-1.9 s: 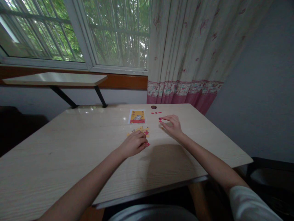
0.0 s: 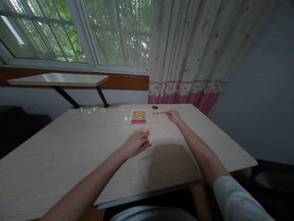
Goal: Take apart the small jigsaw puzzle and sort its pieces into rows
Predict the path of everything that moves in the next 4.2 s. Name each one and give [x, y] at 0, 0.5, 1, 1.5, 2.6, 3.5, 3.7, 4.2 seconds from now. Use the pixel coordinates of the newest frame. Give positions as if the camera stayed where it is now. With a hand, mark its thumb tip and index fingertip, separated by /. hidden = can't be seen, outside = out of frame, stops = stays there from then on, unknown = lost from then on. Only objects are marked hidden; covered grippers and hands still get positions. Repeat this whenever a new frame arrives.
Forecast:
red puzzle piece: [150, 145] [151, 145] [150, 135] [151, 135] [163, 122] [159, 125] stops
left hand: [149, 145]/[148, 146] [151, 145]/[149, 146] [149, 135]/[148, 135] [150, 137]/[149, 134] [136, 135]/[136, 136] [131, 133]/[130, 134] stops
right hand: [168, 114]/[165, 113] [158, 123]/[156, 122] [151, 138]/[150, 135] [151, 137]/[151, 135] [165, 123]/[164, 120] [161, 126]/[160, 124] stops

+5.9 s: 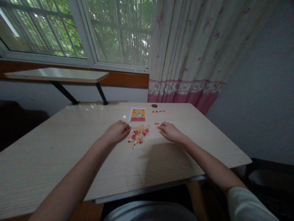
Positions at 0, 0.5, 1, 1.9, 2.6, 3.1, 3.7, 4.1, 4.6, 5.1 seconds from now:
red puzzle piece: hidden hidden hidden hidden [148, 135] [150, 134] [150, 135] [149, 134] [160, 122] [162, 120]
left hand: [130, 130]/[129, 132] [129, 130]/[128, 131] [128, 130]/[129, 132] [133, 128]/[132, 129] [147, 139]/[145, 141] [148, 138]/[149, 133] [147, 138]/[149, 134] [147, 136]/[149, 132] [139, 132]/[139, 131] [128, 128]/[127, 129]
right hand: [160, 131]/[157, 128] [165, 127]/[164, 127] [165, 127]/[163, 127] [154, 134]/[152, 134] [149, 138]/[149, 137] [151, 136]/[152, 134] [151, 137]/[152, 134] [151, 137]/[151, 132] [161, 125]/[161, 121] [164, 123]/[164, 119]

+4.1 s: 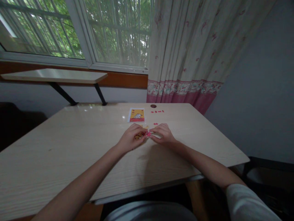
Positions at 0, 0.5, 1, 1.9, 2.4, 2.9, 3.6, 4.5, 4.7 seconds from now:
red puzzle piece: [148, 134] [158, 122] [161, 120] [169, 113] [167, 112] stops
left hand: [146, 136]/[148, 133] [138, 132]/[138, 131] [127, 128]/[126, 129] [127, 129]/[126, 131] [126, 128]/[126, 130] [126, 128]/[125, 131] [127, 132]/[127, 131] stops
right hand: [150, 137]/[150, 132] [160, 125]/[160, 121] [163, 123]/[162, 119] [169, 114]/[169, 113] [169, 113]/[168, 110] [168, 114]/[166, 112] [166, 113]/[165, 111] [151, 142]/[148, 140] [151, 144]/[148, 142]

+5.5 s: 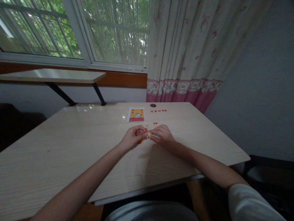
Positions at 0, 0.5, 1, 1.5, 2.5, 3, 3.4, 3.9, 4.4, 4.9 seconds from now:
yellow puzzle piece: [149, 134] [163, 121] [165, 124] [167, 126] [166, 126] [166, 126] hidden hidden hidden hidden
yellow and white puzzle piece: hidden hidden hidden hidden hidden hidden [127, 129] [129, 127] [150, 134] [153, 130]
left hand: [149, 135]/[147, 133] [128, 128]/[128, 130] [128, 129]/[128, 130] [128, 129]/[127, 130] [130, 130]/[131, 129] [130, 129]/[126, 130] [127, 130]/[126, 130] [129, 129]/[129, 129] [149, 136]/[148, 131] [146, 134]/[145, 128]
right hand: [149, 138]/[149, 133] [163, 124]/[164, 119] [167, 125]/[166, 123] [168, 126]/[167, 125] [168, 126]/[167, 126] [168, 126]/[167, 125] [162, 128]/[160, 127] [159, 131]/[156, 130] [151, 137]/[149, 132] [155, 133]/[153, 128]

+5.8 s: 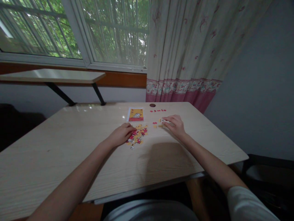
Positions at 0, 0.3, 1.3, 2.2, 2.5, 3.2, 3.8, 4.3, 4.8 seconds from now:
yellow and white puzzle piece: [162, 121] [164, 119] [171, 125] stops
red puzzle piece: hidden hidden hidden [137, 128] [142, 130] [143, 130] [151, 123] [156, 119] [164, 111]
left hand: [133, 132]/[137, 131] [132, 132]/[135, 132] [135, 133]/[135, 133] [136, 129]/[137, 129] [141, 132]/[142, 133] [144, 128]/[142, 131] [136, 127]/[137, 128] [134, 133]/[135, 132] [132, 132]/[134, 132]
right hand: [163, 123]/[162, 119] [165, 122]/[164, 119] [173, 126]/[171, 125] [159, 127]/[157, 127] [144, 132]/[144, 134] [145, 132]/[145, 128] [153, 126]/[151, 122] [158, 121]/[157, 118] [166, 113]/[165, 110]

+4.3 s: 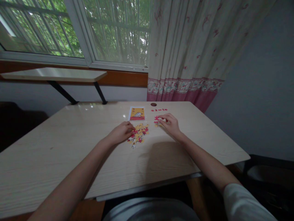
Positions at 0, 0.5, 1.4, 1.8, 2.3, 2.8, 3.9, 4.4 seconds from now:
red puzzle piece: [157, 118] [165, 111] [170, 109] [170, 110] [169, 109] [169, 109] [169, 109] hidden
red puzzle piece: hidden hidden hidden [133, 130] [140, 127] [145, 131] [160, 116] [165, 112]
left hand: [135, 132]/[136, 131] [133, 131]/[135, 131] [133, 131]/[134, 131] [133, 132]/[133, 132] [141, 127]/[138, 127] [145, 132]/[143, 130] [131, 136]/[131, 136] [130, 136]/[130, 137]
right hand: [159, 121]/[158, 117] [167, 113]/[166, 110] [171, 110]/[171, 109] [170, 112]/[169, 110] [149, 129]/[147, 125] [146, 134]/[145, 130] [161, 119]/[161, 116] [165, 115]/[165, 112]

